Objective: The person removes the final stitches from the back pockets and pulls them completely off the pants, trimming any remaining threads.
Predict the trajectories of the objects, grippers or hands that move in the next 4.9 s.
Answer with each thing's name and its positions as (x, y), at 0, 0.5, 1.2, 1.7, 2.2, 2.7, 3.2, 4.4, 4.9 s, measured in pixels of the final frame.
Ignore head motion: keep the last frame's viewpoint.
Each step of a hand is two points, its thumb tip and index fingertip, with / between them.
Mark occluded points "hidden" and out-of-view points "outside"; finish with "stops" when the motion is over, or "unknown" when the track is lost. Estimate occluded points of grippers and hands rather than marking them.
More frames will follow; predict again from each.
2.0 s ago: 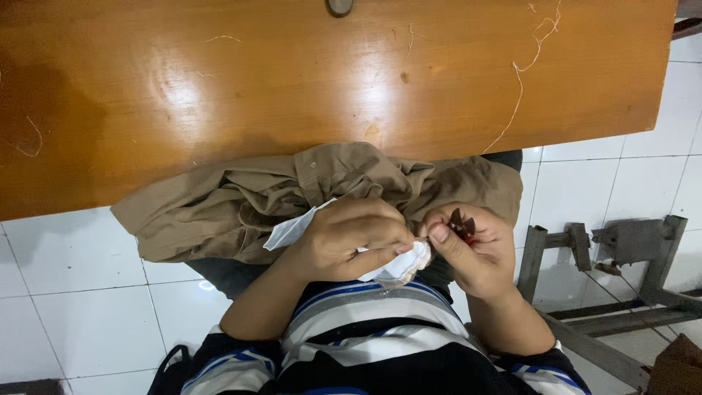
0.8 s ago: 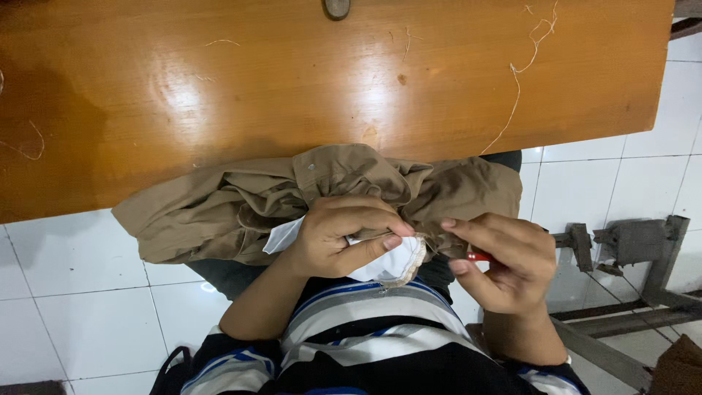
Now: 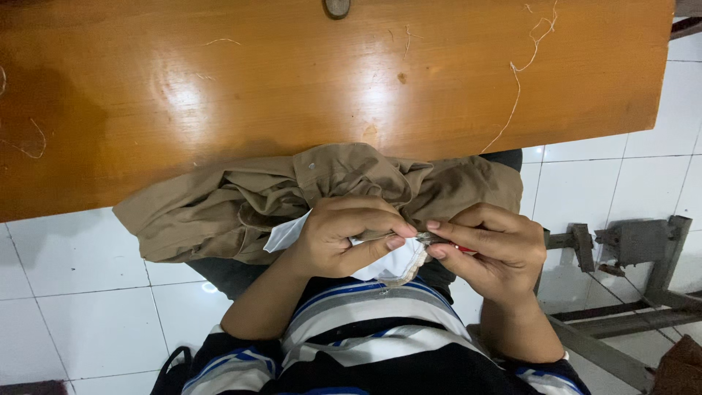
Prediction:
red-handled thread snips: (453, 246) (454, 244) (456, 246) (476, 236) (454, 242) (453, 243) (458, 240) (472, 233) (447, 255)
left hand: (405, 237)/(413, 235) (406, 236)/(411, 237) (407, 238)/(410, 231) (401, 235)/(406, 230) (406, 236)/(409, 234) (404, 235)/(406, 233) (406, 237)/(408, 231) (410, 239)/(416, 219) (409, 235)/(411, 212)
right hand: (428, 241)/(430, 225) (428, 241)/(431, 227) (410, 241)/(418, 233) (478, 262)/(456, 215) (431, 236)/(433, 223) (429, 236)/(431, 225) (432, 235)/(432, 223) (437, 215)/(427, 224) (446, 215)/(426, 221)

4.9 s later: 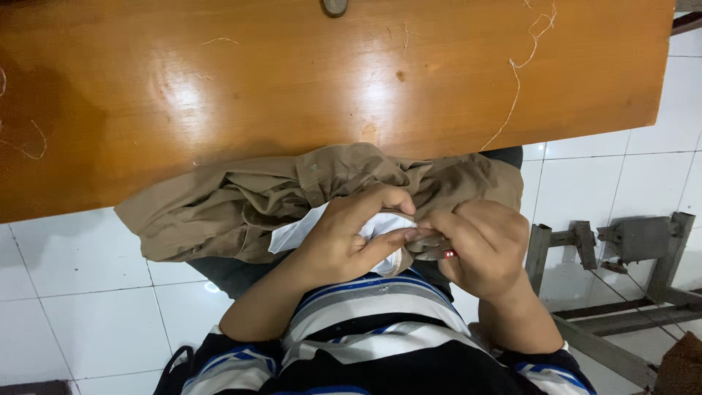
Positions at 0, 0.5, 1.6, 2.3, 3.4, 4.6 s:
brown pants with white pocket lining: (336, 188) (334, 188) (334, 180) (328, 182) (328, 184) (322, 181)
red-handled thread snips: (444, 252) (480, 239) (450, 226) stops
left hand: (406, 233)/(409, 210) (414, 235)/(429, 218) (405, 211)/(416, 209) (391, 208)/(401, 192) (397, 207)/(408, 196) (418, 215)/(412, 209)
right hand: (443, 212)/(423, 218) (455, 210)/(446, 229) (430, 217)/(434, 209) (432, 232)/(438, 215) (430, 223)/(431, 212) (433, 220)/(447, 206)

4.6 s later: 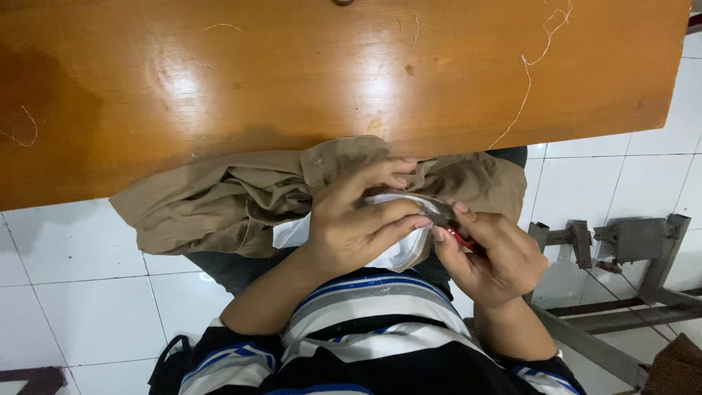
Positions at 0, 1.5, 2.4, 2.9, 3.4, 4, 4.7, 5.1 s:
brown pants with white pocket lining: (329, 179) (348, 185) (340, 180) (338, 181) stops
red-handled thread snips: (454, 232) (511, 211) (506, 252) (494, 222) (458, 250) (487, 221) (467, 233) (452, 231)
left hand: (427, 216)/(421, 211) (446, 254)/(446, 226) (406, 204)/(416, 205) (403, 197)/(414, 197) (410, 201)/(428, 195) (414, 202)/(429, 200) (421, 232)/(424, 225) (422, 236)/(426, 227)
right hand: (440, 221)/(456, 207) (515, 220)/(507, 205) (423, 217)/(481, 254) (442, 204)/(468, 229) (443, 205)/(457, 250) (441, 201)/(469, 229) (453, 231)/(459, 214) (441, 229)/(440, 216)

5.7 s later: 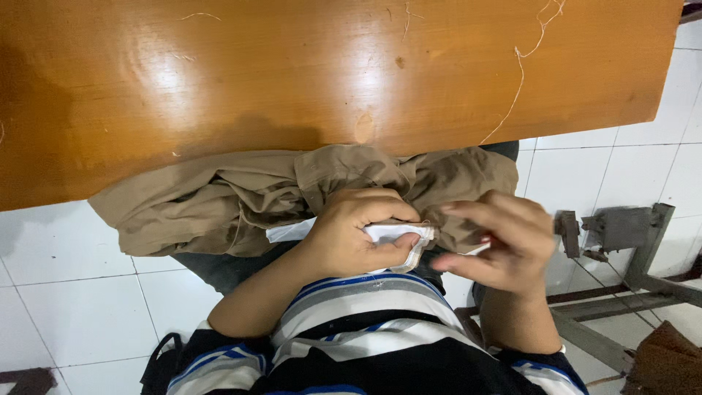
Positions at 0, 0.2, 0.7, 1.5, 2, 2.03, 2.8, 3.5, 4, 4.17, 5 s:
red-handled thread snips: (486, 240) (455, 246) (474, 231) (470, 245) (454, 236) (455, 235) (468, 229) (434, 222) (431, 220) (441, 228) (445, 229)
left hand: (415, 236)/(421, 225) (410, 229)/(417, 219) (406, 219)/(409, 209) (398, 203)/(405, 196) (406, 202)/(427, 206) (411, 212)/(427, 208) (415, 199)/(421, 196) (411, 199)/(408, 201) (410, 198)/(405, 200) (408, 199)/(404, 200) (409, 199)/(408, 197)
right hand: (434, 250)/(448, 208) (419, 220)/(422, 221) (439, 240)/(437, 213) (416, 234)/(436, 211) (428, 207)/(431, 210) (429, 206)/(431, 211) (453, 225)/(460, 199) (431, 214)/(433, 202) (428, 216)/(428, 206) (433, 217)/(436, 208) (434, 215)/(443, 202)

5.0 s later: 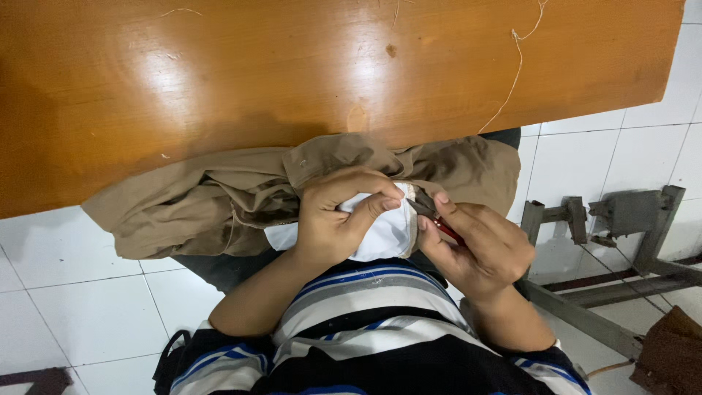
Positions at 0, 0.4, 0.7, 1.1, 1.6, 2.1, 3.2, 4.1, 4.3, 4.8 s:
red-handled thread snips: (441, 224) (440, 224) (439, 222) (436, 219) (442, 220) (443, 223) (452, 222) (465, 216) (466, 217) (483, 233)
left hand: (401, 195)/(401, 193) (400, 192)/(399, 192) (402, 195)/(400, 195) (401, 194)/(398, 196) (400, 194)/(395, 196) (399, 195)/(394, 195) (400, 197)/(402, 176) (407, 199)/(411, 187) (420, 221)/(422, 194) (403, 218)/(408, 210)
right hand: (429, 210)/(437, 196) (427, 208)/(436, 195) (426, 207)/(435, 193) (426, 202)/(433, 192) (419, 203)/(434, 189) (424, 208)/(438, 195) (429, 203)/(445, 189) (421, 191)/(428, 185) (426, 198)/(429, 195) (442, 206)/(442, 215)

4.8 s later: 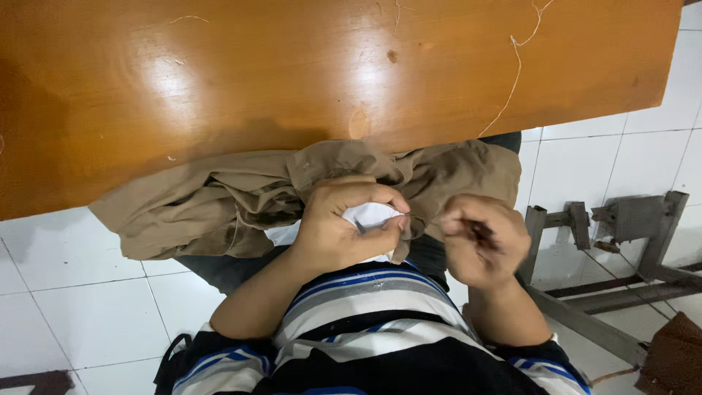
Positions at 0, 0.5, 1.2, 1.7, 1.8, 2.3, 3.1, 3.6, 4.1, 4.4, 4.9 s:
red-handled thread snips: (483, 235) (486, 229) (559, 166) (448, 194) (445, 185) (456, 253) (418, 253) (440, 238) (459, 231) (444, 252) (452, 237)
left hand: (403, 220)/(408, 211) (373, 211)/(407, 191) (392, 211)/(398, 184) (384, 180)/(396, 184) (381, 185)/(393, 187) (386, 208)/(371, 229) (389, 215)/(367, 249) (389, 211)/(373, 244) (379, 195)/(370, 225) (384, 196)/(371, 227) (393, 200)/(382, 229)
right hand: (443, 208)/(442, 217) (428, 223)/(436, 188) (550, 164)/(540, 141) (419, 183)/(415, 180) (422, 175)/(418, 178) (412, 232)/(422, 224) (410, 221)/(409, 221) (421, 216)/(413, 223) (438, 216)/(426, 237) (404, 215)/(405, 210) (413, 226)/(404, 232)

